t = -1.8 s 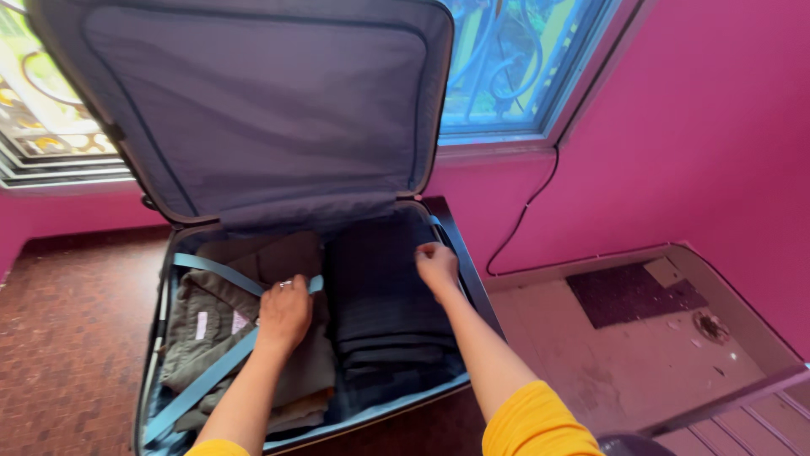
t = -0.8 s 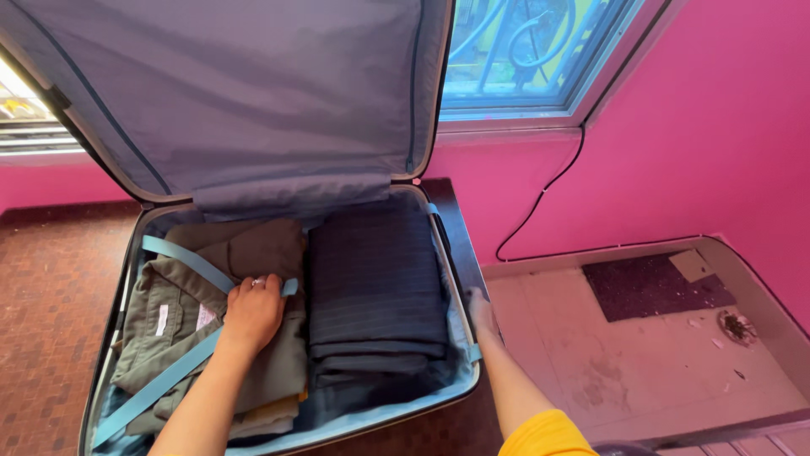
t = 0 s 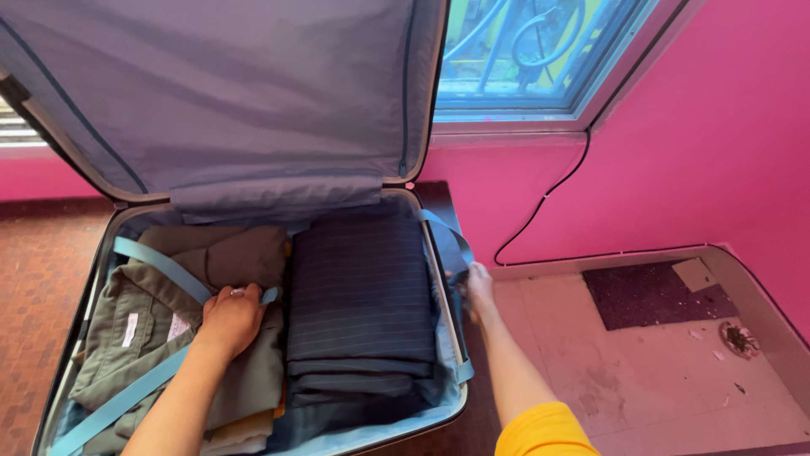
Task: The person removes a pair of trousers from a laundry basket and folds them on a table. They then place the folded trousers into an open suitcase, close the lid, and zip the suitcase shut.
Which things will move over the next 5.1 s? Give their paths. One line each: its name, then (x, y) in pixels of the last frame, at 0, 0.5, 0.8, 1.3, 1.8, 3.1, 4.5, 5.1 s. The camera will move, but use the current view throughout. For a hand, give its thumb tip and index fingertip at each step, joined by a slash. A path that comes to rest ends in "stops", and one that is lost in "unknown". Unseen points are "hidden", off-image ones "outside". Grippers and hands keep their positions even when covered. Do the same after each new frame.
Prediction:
light blue buckle strap: (215, 307) (218, 304) (218, 305) (218, 300) (218, 303) (171, 323) (171, 314) (176, 311)
light blue buckle strap: (462, 263) (515, 267) (539, 257) (524, 249) (513, 252) (335, 270) (331, 275) (319, 289)
left hand: (262, 306)/(253, 300) (267, 301)/(259, 292) (269, 301)/(261, 292) (271, 300)/(262, 288) (273, 300)/(266, 291) (274, 297)/(272, 279) (282, 283)/(279, 275) (273, 285)/(262, 252)
right hand: (468, 265)/(462, 271) (513, 276)/(521, 276) (534, 249)/(561, 269) (528, 259)/(529, 247) (523, 242)/(518, 240) (304, 253)/(298, 253) (307, 277)/(310, 277) (297, 276)/(299, 299)

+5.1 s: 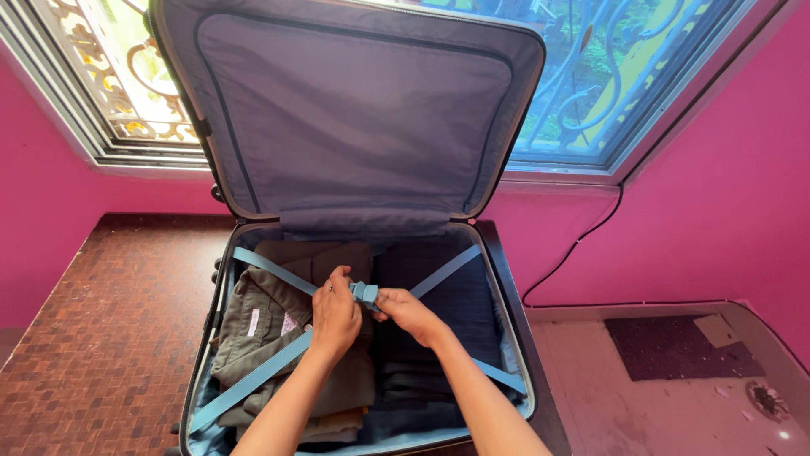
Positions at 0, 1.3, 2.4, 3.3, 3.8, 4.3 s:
black hard-shell suitcase: (357, 234) (357, 234) (357, 234) (336, 128) (336, 174) (376, 228)
left hand: (350, 297)/(345, 267) (339, 340)/(323, 283) (329, 121)/(327, 133) (302, 5)/(311, 23) (308, 43)/(320, 58) (291, 108)/(296, 125)
right hand: (372, 291)/(371, 312) (391, 325)/(376, 295) (390, 93)/(401, 99) (435, 24)/(419, 36) (456, 64)/(445, 76) (494, 138)/(484, 150)

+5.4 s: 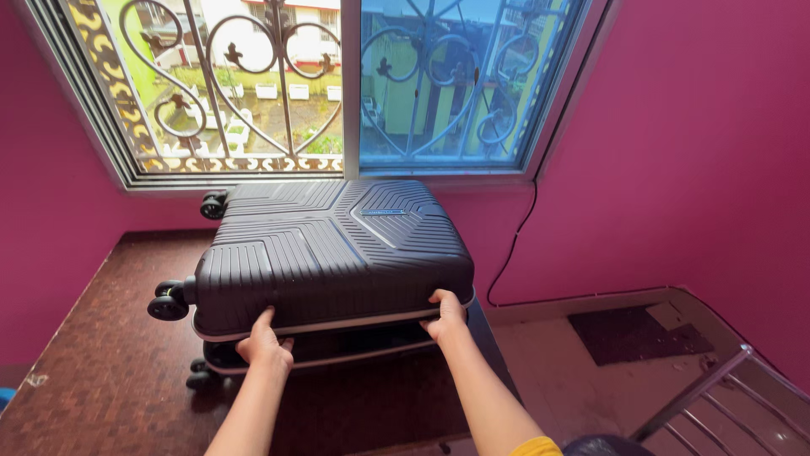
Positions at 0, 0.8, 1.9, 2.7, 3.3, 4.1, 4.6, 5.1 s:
black hard-shell suitcase: (335, 266) (334, 269) (315, 269) (295, 270) (299, 261) (295, 277) (301, 275) (303, 281)
left hand: (268, 305)/(259, 321) (260, 318)/(264, 349) (372, 252)/(354, 236) (416, 219)/(394, 201) (427, 210)/(407, 194) (424, 216)/(408, 206) (427, 215)/(410, 202) (448, 249)/(422, 209)
right hand: (432, 297)/(435, 295) (434, 320)/(436, 322) (417, 248)/(427, 231) (422, 226)/(418, 225) (397, 219)/(391, 226) (415, 231)/(411, 228) (441, 247)/(432, 246) (449, 259)/(442, 259)

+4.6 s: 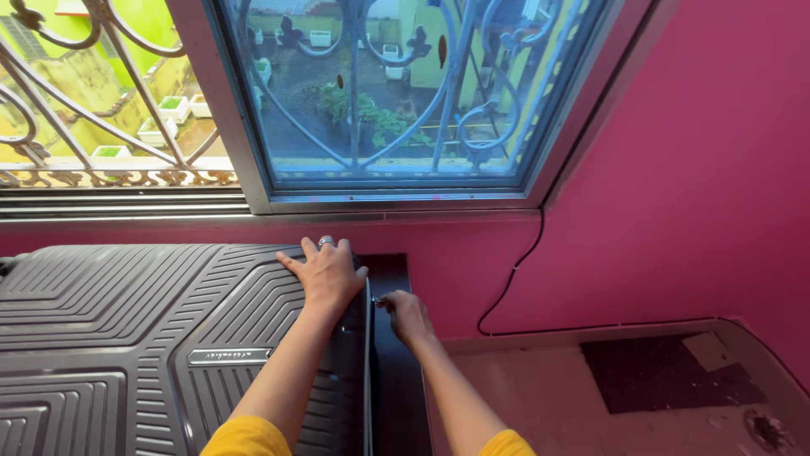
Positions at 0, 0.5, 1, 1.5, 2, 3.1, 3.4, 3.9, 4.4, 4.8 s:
black hard-shell suitcase: (171, 361) (160, 384) (162, 387) (153, 394) (148, 396) (158, 389) (139, 401) (183, 383) (139, 395) (138, 398)
left hand: (363, 273)/(342, 250) (377, 346)/(343, 276) (371, 355)/(341, 295) outside/(346, 444) outside/(349, 421) outside outside outside outside outside
right hand: (395, 304)/(382, 302) (401, 327)/(393, 324) (394, 364)/(390, 357) (411, 367)/(406, 363) (413, 378)/(411, 379) outside/(400, 448) outside outside outside outside

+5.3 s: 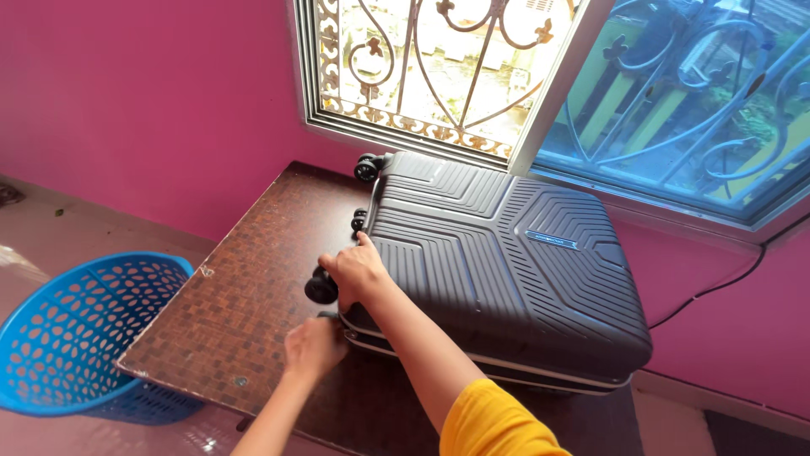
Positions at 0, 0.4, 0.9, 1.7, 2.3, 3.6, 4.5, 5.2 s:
black hard-shell suitcase: (491, 266) (487, 260) (494, 271) (498, 280) (503, 301) (507, 308) (490, 303) (472, 297)
left hand: (344, 328)/(341, 329) (350, 332)/(342, 333) (327, 332)/(321, 335) (359, 273)/(347, 275) (364, 246)/(354, 250) (364, 240)/(362, 238) (348, 268)/(346, 260) (420, 280)/(389, 247)
right hand: (346, 310)/(326, 262) (348, 291)/(339, 275) (359, 324)/(346, 305) (371, 352)/(346, 294) (381, 230)/(401, 187) (348, 238)/(370, 228) (372, 234)/(394, 211) (527, 287)/(552, 266)

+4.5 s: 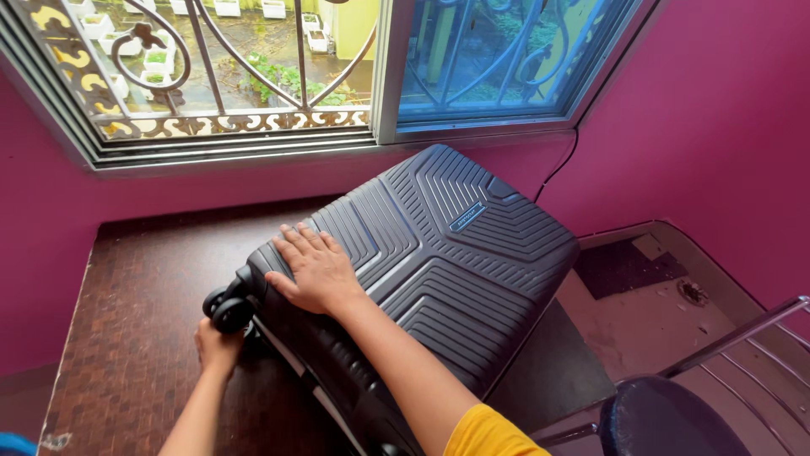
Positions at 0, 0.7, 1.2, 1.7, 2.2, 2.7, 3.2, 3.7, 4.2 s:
black hard-shell suitcase: (411, 279) (409, 289) (424, 296) (418, 297) (409, 304) (409, 285) stops
left hand: (244, 320)/(235, 312) (354, 305)/(300, 286) (440, 345)/(411, 324) (400, 350)/(379, 322) (361, 357)/(349, 323) (428, 350)/(400, 308) (434, 342)/(408, 308) (424, 320)/(400, 287) (420, 301)/(395, 269)
right hand: (268, 279)/(278, 239) (447, 253)/(457, 223) (505, 243)/(515, 213) (506, 268)/(528, 240) (505, 295)/(537, 269) (446, 344)/(452, 299) (445, 342)/(442, 306) (437, 318)/(433, 285) (429, 301)/(426, 268)

